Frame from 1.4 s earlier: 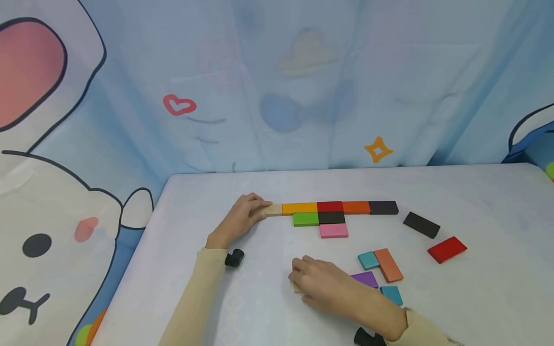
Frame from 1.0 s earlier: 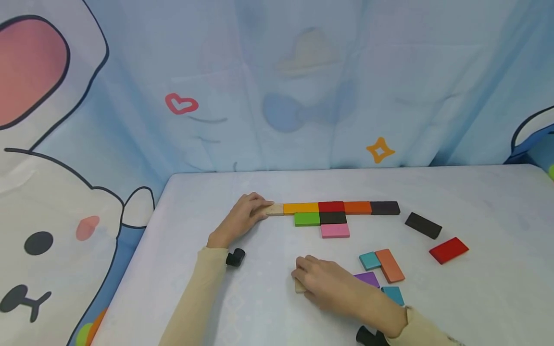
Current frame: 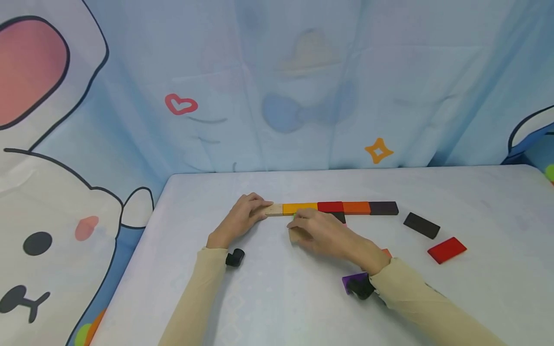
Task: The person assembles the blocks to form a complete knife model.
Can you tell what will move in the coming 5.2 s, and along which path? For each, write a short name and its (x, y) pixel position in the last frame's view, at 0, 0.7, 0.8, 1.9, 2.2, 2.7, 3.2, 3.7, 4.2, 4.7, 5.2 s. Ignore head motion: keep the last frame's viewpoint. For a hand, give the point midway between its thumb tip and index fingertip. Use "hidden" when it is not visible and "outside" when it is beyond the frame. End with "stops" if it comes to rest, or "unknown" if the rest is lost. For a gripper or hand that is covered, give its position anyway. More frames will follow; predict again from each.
purple rectangular block: (358, 282) (358, 282) (358, 282) (358, 282) (358, 282) (358, 282) (358, 282) (360, 282) (359, 286) (339, 270) (318, 241)
right hand: (309, 233) (313, 232) (313, 233) (315, 229) (326, 225) (333, 230) (346, 249) (363, 286) (364, 288) (344, 271) (326, 241)

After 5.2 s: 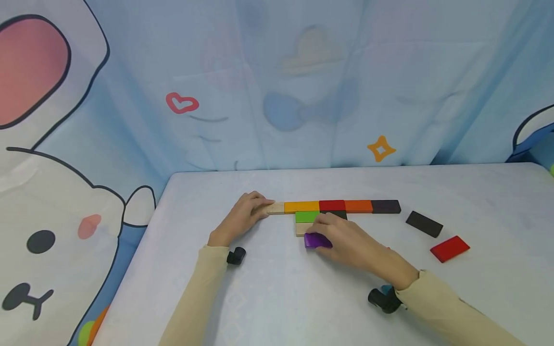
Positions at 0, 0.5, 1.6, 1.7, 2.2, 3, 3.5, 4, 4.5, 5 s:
purple rectangular block: (319, 240) (318, 238) (337, 241) stops
orange rectangular block: (390, 261) (390, 261) (390, 261) (390, 261) (390, 261) (390, 261) (391, 265) (392, 265) (394, 261) (378, 247)
right hand: (328, 240) (326, 238) (346, 240) (345, 240) (345, 242) (365, 239) (384, 258) (391, 260) (397, 258) (383, 244)

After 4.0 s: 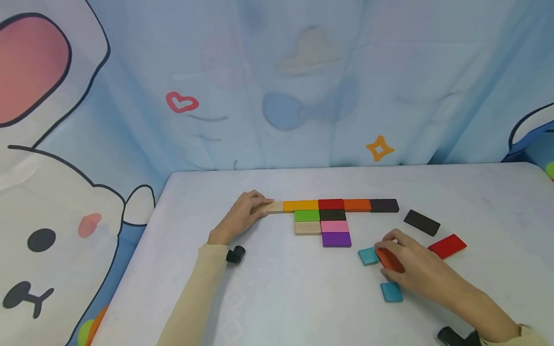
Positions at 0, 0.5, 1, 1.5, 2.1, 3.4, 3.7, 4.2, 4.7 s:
orange rectangular block: (390, 261) (392, 258) (377, 244) (321, 231) (307, 239) (309, 242) (316, 239) stops
left hand: (286, 206) (286, 207) (286, 207) (286, 207) (286, 206) (287, 206) (287, 207) (302, 203) (344, 229)
right hand: (389, 258) (395, 256) (381, 242) (331, 231) (315, 238) (317, 240) (335, 237) (390, 224) (417, 217)

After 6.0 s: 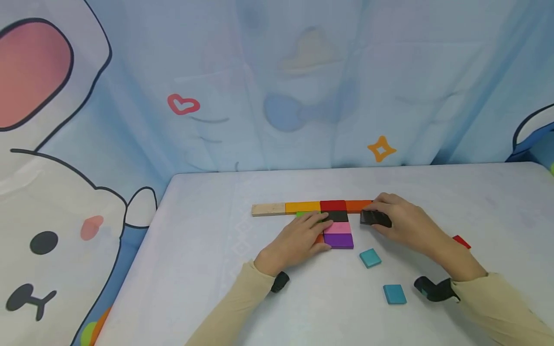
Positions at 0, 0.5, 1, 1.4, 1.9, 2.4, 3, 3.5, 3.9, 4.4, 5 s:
black rectangular block: (377, 218) (364, 218) stops
red rectangular block: (461, 242) (461, 242) (461, 242) (461, 242) (461, 242) (456, 247) (453, 251) (436, 248) (396, 233) (367, 230) (365, 230)
right hand: (384, 218) (370, 218) (369, 217) (369, 218) (369, 219) (415, 235) (453, 253) (434, 249) (399, 233) (371, 231) (369, 231)

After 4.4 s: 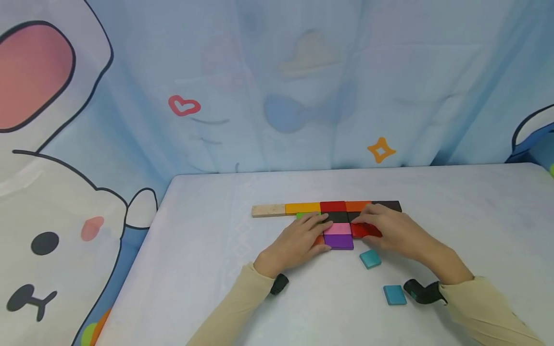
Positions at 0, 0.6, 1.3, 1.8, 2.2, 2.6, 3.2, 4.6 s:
small teal square block: (370, 259) (370, 259) (370, 259) (370, 259) (370, 259) (369, 260) (390, 244) (385, 219)
right hand: (371, 232) (369, 232) (369, 232) (372, 239) (373, 262) (376, 263) (394, 246) (392, 221)

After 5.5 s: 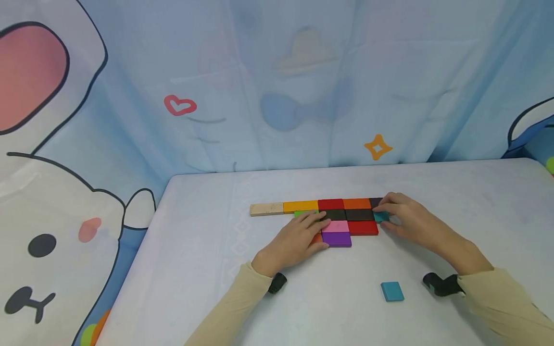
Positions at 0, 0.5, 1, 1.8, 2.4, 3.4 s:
small teal square block: (392, 291) (392, 291) (392, 291) (370, 250) (359, 241) (359, 240)
right hand: (390, 219) (384, 257) (396, 293) (376, 254) (366, 242) (366, 240)

